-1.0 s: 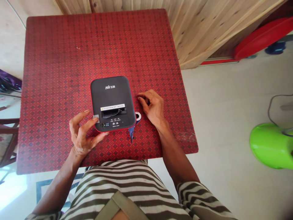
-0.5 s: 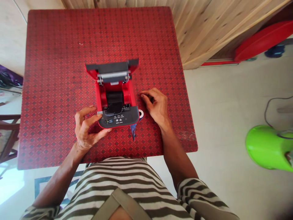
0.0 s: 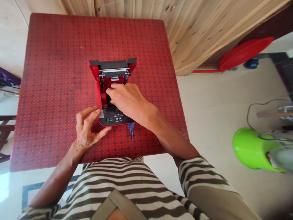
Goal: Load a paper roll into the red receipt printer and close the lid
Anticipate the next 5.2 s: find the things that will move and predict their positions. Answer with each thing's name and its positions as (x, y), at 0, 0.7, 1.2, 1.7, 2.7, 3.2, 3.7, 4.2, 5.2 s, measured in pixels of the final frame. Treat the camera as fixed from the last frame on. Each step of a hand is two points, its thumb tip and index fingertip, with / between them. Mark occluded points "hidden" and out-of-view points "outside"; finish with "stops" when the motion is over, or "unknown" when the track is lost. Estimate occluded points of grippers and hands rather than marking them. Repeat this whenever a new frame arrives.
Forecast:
red and black receipt printer with hinged lid: (114, 93) (114, 93) (114, 93) (114, 93) (114, 93) (114, 93) (114, 93) (116, 98) (117, 100)
dark paper roll with white ends: (110, 100) (139, 82) (136, 86) stops
dark paper roll with white ends: (139, 114) (139, 114) (139, 114) (138, 113) (111, 99) (111, 97) (114, 98) hidden hidden
left hand: (111, 126)/(99, 110) (114, 126)/(102, 106) (114, 125)/(102, 106) (113, 126)/(101, 105) (111, 127)/(100, 106) (112, 126)/(101, 106) (107, 98)/(90, 53) (119, 133)/(116, 102) (110, 126)/(105, 115)
right hand: (112, 96)/(109, 98) (133, 89)/(135, 79) (130, 93)/(132, 85) (135, 118)/(134, 112) (114, 92)/(112, 99) (113, 108)/(110, 109) (117, 108)/(115, 112) (121, 113)/(117, 114) (142, 99)/(140, 99)

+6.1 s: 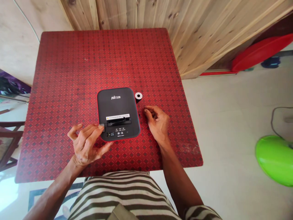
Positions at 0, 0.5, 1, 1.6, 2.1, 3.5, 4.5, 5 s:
dark paper roll with white ends: (138, 97) (138, 97) (138, 97) (138, 97) (138, 97) (157, 103) (113, 114) (115, 113)
dark paper roll with white ends: hidden (116, 114) (112, 111) (112, 109) (159, 123) (141, 123) stops
left hand: (111, 139)/(103, 128) (111, 138)/(104, 131) (114, 139)/(101, 128) (118, 138)/(101, 117) (117, 139)/(102, 118) (115, 139)/(102, 118) (115, 140)/(101, 118) (93, 108)/(81, 65)
right hand: (146, 110)/(143, 110) (148, 109)/(145, 108) (115, 105)/(111, 105) (117, 108)/(112, 104) (152, 130)/(155, 120) (150, 113)/(143, 94) (117, 116)/(112, 116) (123, 121)/(118, 125)

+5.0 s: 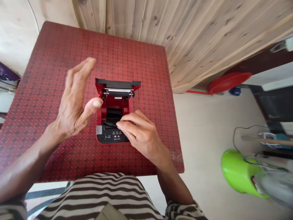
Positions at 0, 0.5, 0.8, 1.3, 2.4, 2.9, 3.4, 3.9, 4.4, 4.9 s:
dark paper roll with white ends: (114, 115) hidden hidden hidden hidden (116, 113) (113, 113) (110, 113) (148, 94) (135, 103)
left hand: (100, 108)/(93, 63) (112, 150)/(114, 117) (115, 151)/(116, 120) (110, 146)/(106, 129) (107, 142)/(101, 129) (107, 140)/(100, 128) (107, 139)/(100, 128) (108, 140)/(101, 128) (108, 140)/(100, 126) (107, 139)/(100, 125)
right hand: (122, 124)/(116, 127) (125, 127)/(118, 128) (126, 128)/(119, 129) (152, 112)/(149, 109) (138, 111)/(135, 111) (142, 110)/(139, 110) unknown

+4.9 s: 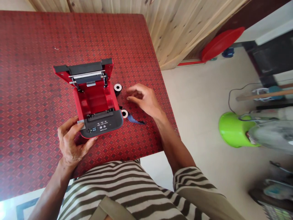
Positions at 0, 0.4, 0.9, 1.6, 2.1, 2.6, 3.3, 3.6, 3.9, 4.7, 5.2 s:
dark paper roll with white ends: (124, 114) (125, 114) (93, 106) (94, 106) (90, 107) (92, 106) (91, 107) (89, 107) (91, 107) (92, 107) (96, 113)
left hand: (97, 134)/(82, 122) (98, 134)/(82, 122) (98, 135)/(83, 124) (97, 136)/(83, 124) (97, 135)/(83, 125) (97, 134)/(82, 124) (97, 136)/(82, 123) (97, 135)/(82, 123) (96, 135)/(82, 123) (74, 131)/(56, 94) (88, 123)/(84, 92)
right hand: (125, 100)/(125, 95) (124, 117)/(120, 113) (104, 106)/(97, 105) (98, 101)/(95, 105) (97, 114)/(94, 118) (102, 112)/(95, 118) (95, 117)/(89, 118) (98, 113)/(90, 119) (98, 114)/(91, 120) (98, 124)/(91, 125) (99, 128)/(95, 124)

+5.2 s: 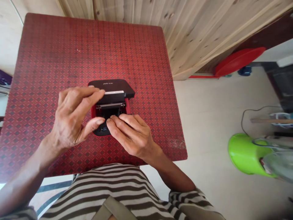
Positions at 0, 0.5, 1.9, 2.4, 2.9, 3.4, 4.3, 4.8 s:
dark paper roll with white ends: (131, 93) (131, 93) (131, 93) (131, 93) (131, 93) (131, 93) (130, 93) (143, 93)
dark paper roll with white ends: (110, 113) hidden hidden (108, 108) (105, 107) (144, 111) (135, 121) (135, 121)
left hand: (103, 121)/(104, 92) (113, 139)/(110, 113) (102, 134)/(95, 120) stops
right hand: (111, 128)/(107, 123) (119, 125)/(110, 119) (146, 119)/(142, 113) (120, 107)/(112, 107) (108, 97)/(104, 101) (135, 119)/(137, 107) (130, 99)/(129, 88) (137, 100)/(136, 86)

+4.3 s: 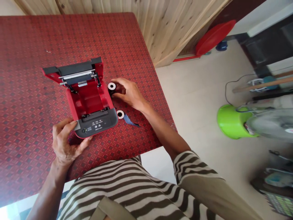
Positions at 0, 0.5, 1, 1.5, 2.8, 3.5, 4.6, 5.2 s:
red and black receipt printer with hinged lid: (87, 101) (87, 101) (87, 101) (87, 101) (87, 101) (87, 101) (87, 101) (92, 106)
dark paper roll with white ends: (112, 88) (107, 85) (78, 106) (80, 107) (82, 104) (80, 105) (81, 107) hidden
left hand: (91, 134)/(75, 121) (92, 134)/(76, 122) (91, 136)/(79, 123) (91, 137)/(76, 122) (74, 131)/(67, 116) (73, 123)/(65, 111) (67, 90)/(51, 54) (101, 138)/(91, 114)
right hand: (113, 94)/(110, 84) (113, 94)/(109, 80) (92, 100)/(91, 105) (92, 102)/(89, 105) (98, 111)/(98, 122) (93, 106)/(94, 115) (99, 119)/(94, 124) (101, 120)/(96, 123)

